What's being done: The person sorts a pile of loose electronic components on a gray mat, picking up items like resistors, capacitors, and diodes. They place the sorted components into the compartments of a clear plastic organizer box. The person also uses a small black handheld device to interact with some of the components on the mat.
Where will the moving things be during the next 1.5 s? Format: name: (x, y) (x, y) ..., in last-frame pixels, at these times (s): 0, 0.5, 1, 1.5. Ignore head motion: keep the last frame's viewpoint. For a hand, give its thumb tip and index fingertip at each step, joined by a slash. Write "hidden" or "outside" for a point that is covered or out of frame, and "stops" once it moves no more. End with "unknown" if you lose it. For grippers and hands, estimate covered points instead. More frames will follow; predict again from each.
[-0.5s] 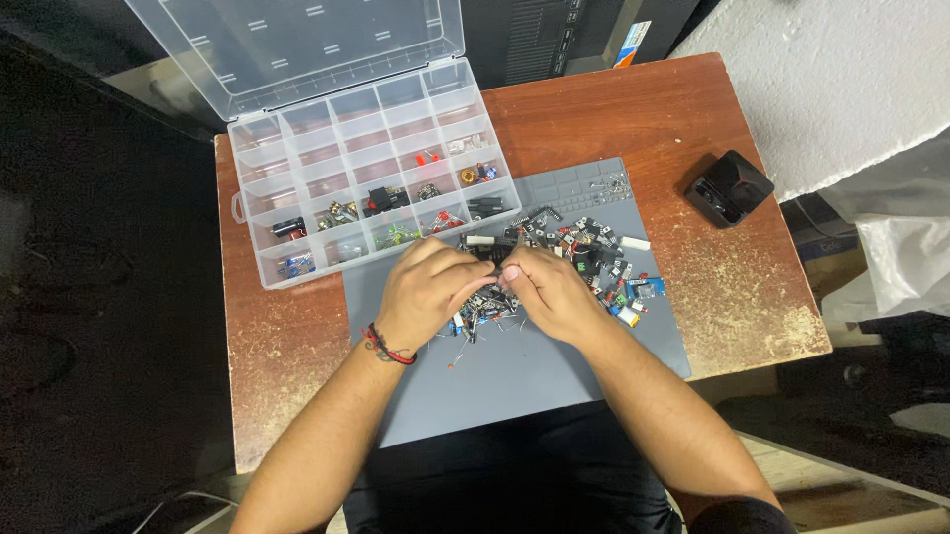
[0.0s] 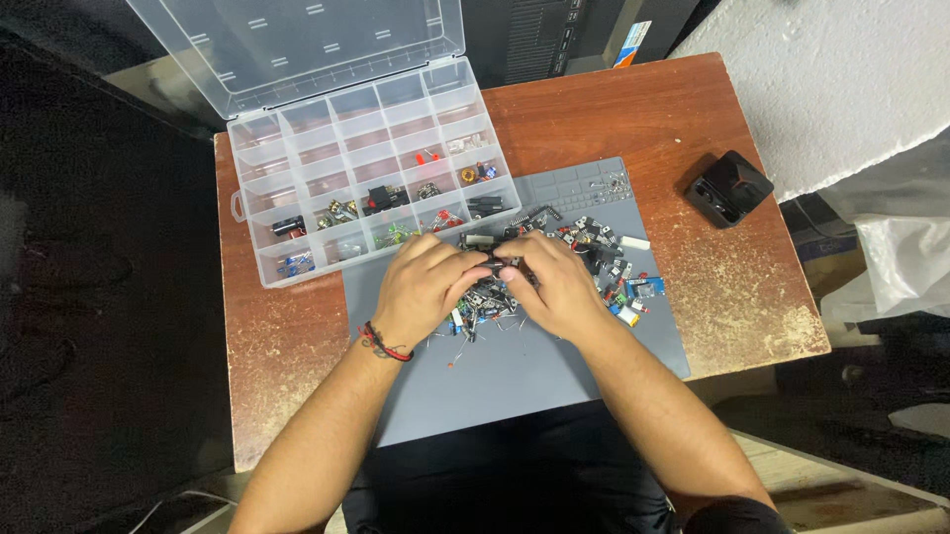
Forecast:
small electronic component with wire leads: (496, 266) (496, 267) (498, 262) (515, 263)
right hand: (499, 268)/(496, 254) (507, 265)/(501, 267) (506, 268)/(508, 258) (512, 265)/(519, 260)

